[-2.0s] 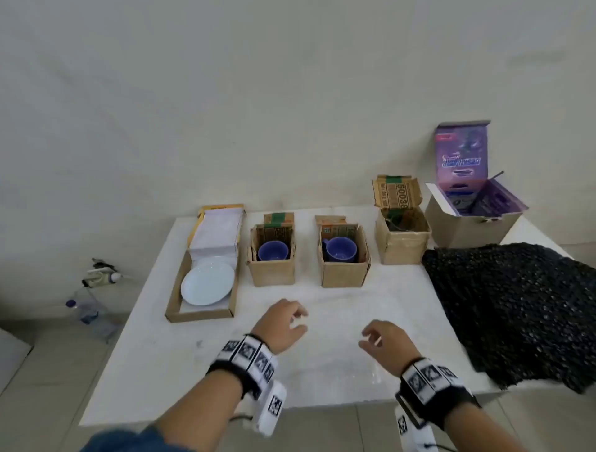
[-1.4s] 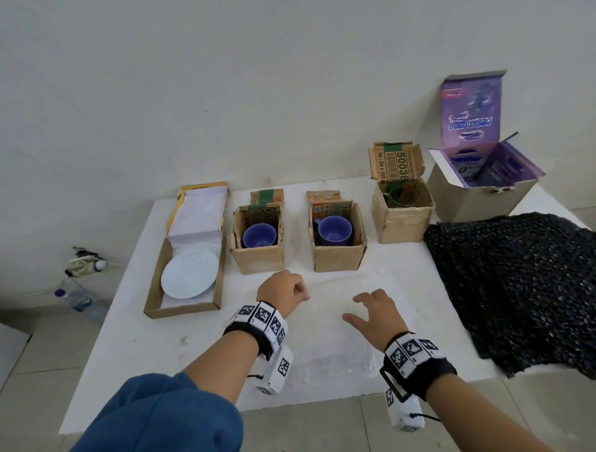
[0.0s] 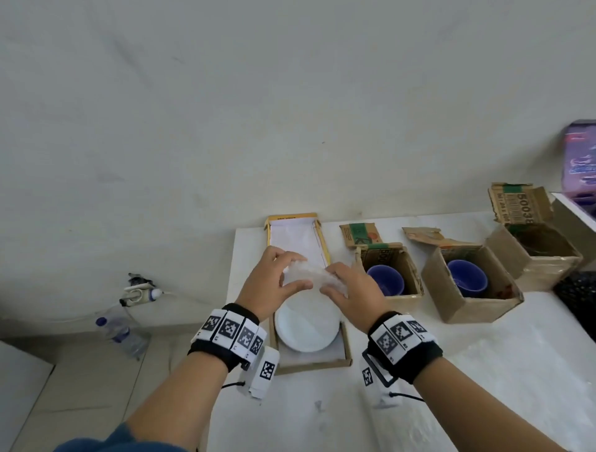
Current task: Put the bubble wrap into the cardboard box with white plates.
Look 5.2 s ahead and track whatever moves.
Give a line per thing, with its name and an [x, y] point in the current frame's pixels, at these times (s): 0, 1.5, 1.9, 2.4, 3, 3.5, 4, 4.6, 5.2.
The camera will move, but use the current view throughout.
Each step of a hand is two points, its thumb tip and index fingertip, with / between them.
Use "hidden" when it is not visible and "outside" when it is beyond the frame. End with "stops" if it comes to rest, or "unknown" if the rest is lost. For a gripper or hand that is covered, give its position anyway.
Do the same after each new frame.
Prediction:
small bubble wrap piece: [310, 276] [291, 359] [291, 361] [296, 362] [291, 356] stops
small bubble wrap piece: hidden hidden hidden hidden hidden hidden [485, 302] [338, 280] [287, 278]
left hand: [311, 281]/[305, 259] [287, 349]/[290, 348] [283, 344]/[287, 346] [285, 348]/[290, 350] [447, 364]/[435, 353] [479, 369]/[470, 365] [487, 323]/[466, 295] [334, 280]/[322, 259] [278, 275]/[273, 281]
right hand: [321, 285]/[323, 272] [306, 355]/[296, 354] [305, 363]/[302, 351] [313, 362]/[306, 361] [489, 356]/[489, 348] [507, 373]/[507, 362] [500, 310]/[503, 285] [347, 279]/[352, 276] [296, 271]/[303, 274]

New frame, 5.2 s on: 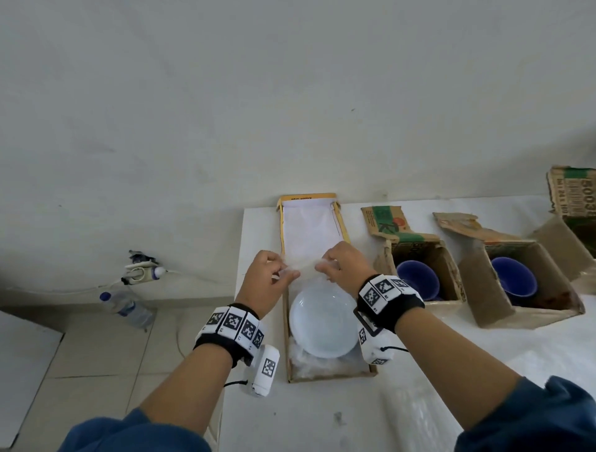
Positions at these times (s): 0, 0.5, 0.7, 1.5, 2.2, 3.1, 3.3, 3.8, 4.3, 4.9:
small bubble wrap piece: [305, 272] [308, 274] [309, 276] [309, 275] [318, 285] stops
small bubble wrap piece: hidden hidden hidden hidden hidden [582, 376] [578, 341] [443, 317] [344, 262] [333, 276]
left hand: [296, 269]/[289, 275] [295, 280]/[300, 279] [305, 287]/[301, 281] [310, 298]/[302, 287] [461, 341]/[453, 333] [562, 357]/[556, 355] [565, 355]/[524, 314] [438, 298]/[420, 268] [337, 263]/[330, 249] [335, 285]/[334, 270]
right hand: [316, 265]/[323, 267] [324, 271]/[317, 267] [320, 280]/[314, 272] [328, 287]/[321, 279] [497, 336]/[488, 323] [574, 400]/[558, 356] [586, 362]/[583, 335] [443, 325]/[436, 292] [359, 269]/[360, 255] [341, 288]/[344, 272]

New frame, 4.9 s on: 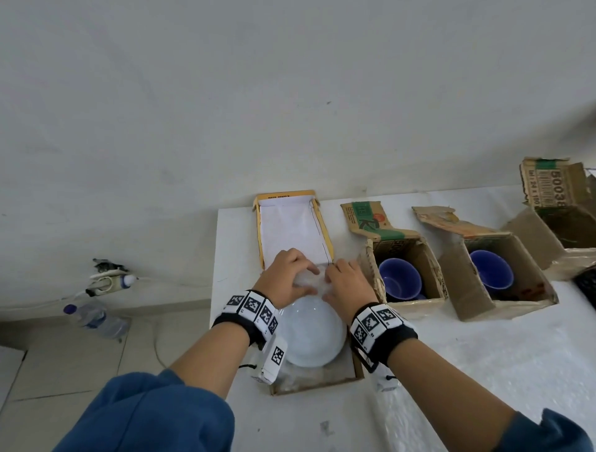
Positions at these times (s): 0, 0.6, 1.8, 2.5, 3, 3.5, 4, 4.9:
left hand: [316, 288]/[315, 272] [308, 276]/[315, 266] [298, 278]/[307, 272] [306, 289]/[313, 279] [337, 282]/[337, 275] [456, 411]/[429, 390] [479, 384]/[473, 389] [571, 358]/[542, 321]
right hand: [323, 290]/[325, 273] [330, 284]/[324, 278] [333, 293]/[329, 289] [335, 307]/[328, 289] [356, 312]/[343, 291] [506, 403]/[501, 381] [514, 409]/[504, 380] outside

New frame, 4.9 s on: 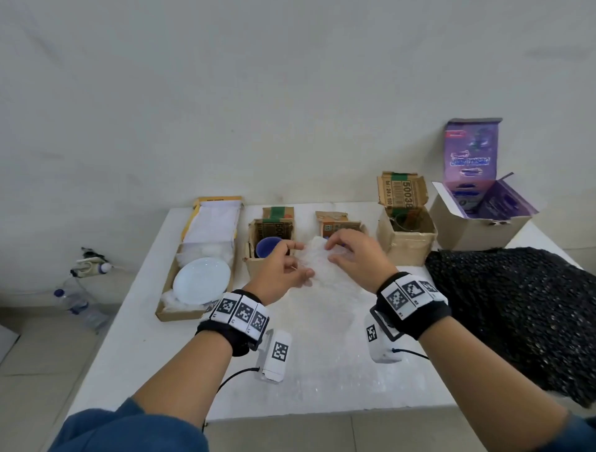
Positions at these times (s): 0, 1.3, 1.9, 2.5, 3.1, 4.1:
small bubble wrap piece: [321, 264] [198, 288] [196, 296] [199, 300] [197, 301] [202, 299]
left hand: [313, 268]/[304, 247] [201, 297]/[207, 274] [201, 301]/[203, 292] [201, 302]/[202, 303] [196, 306]/[199, 307] [204, 296]/[202, 302]
right hand: [326, 257]/[325, 247] [217, 295]/[218, 283] [206, 307]/[203, 293] [220, 304]/[212, 301] [221, 293]/[222, 295] [213, 290]/[218, 295]

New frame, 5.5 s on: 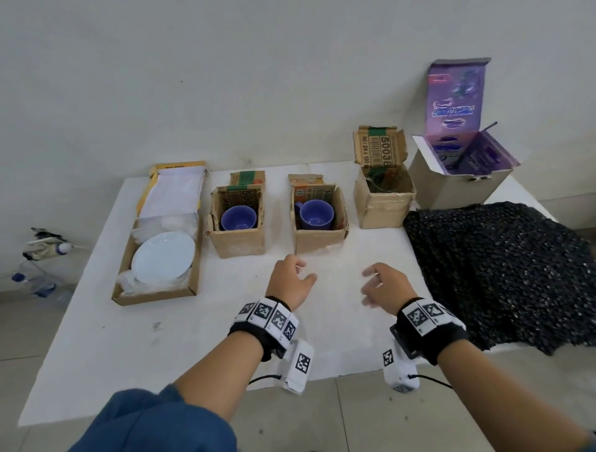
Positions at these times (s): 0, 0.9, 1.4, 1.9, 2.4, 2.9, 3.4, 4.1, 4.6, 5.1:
larger bubble wrap sheet: hidden [232, 243] [141, 251] [148, 252] [156, 254] [154, 254] [156, 255] [147, 254] [153, 255] [145, 253]
flat cardboard box with hinged lid: [165, 233] [165, 233] [165, 233] [165, 233] [165, 233] [165, 233] [165, 233] [167, 231] [173, 221] [156, 234]
left hand: [316, 273]/[304, 264] [200, 236]/[209, 232] [134, 256]/[130, 221] [134, 283]/[151, 240] [146, 294]/[152, 236] [149, 293]/[151, 231] [150, 292]/[151, 232] [141, 215]/[141, 207] [133, 192]/[144, 196] [84, 193]/[123, 204]
right hand: [369, 287]/[363, 278] [255, 258]/[261, 251] [168, 239]/[182, 214] [174, 287]/[174, 236] [191, 282]/[174, 240] [153, 273]/[173, 218] [187, 291]/[169, 230] [162, 292]/[161, 227] [162, 293]/[164, 236] [197, 169]/[192, 179]

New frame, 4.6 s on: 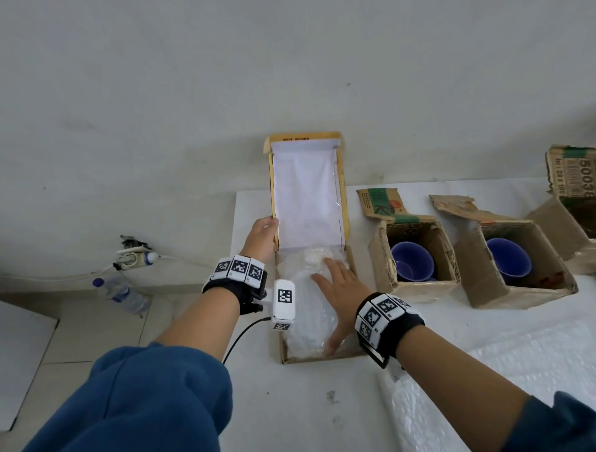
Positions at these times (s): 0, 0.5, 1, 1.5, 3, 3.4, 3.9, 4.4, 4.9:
flat cardboard box with hinged lid: [313, 252] [318, 276] [323, 301] [319, 303] stops
left hand: [280, 219]/[282, 221] [250, 229]/[286, 241] [285, 287]/[294, 277] [298, 322]/[293, 302] [303, 343]/[286, 307] [290, 358]/[276, 341] [291, 366]/[279, 359] [291, 364]/[280, 365] [291, 366]/[282, 363]
right hand: [329, 351]/[311, 272] [409, 209]/[375, 214] [364, 294]/[357, 277] [354, 321]/[355, 308] [367, 355]/[371, 334] [360, 350]/[357, 309] stops

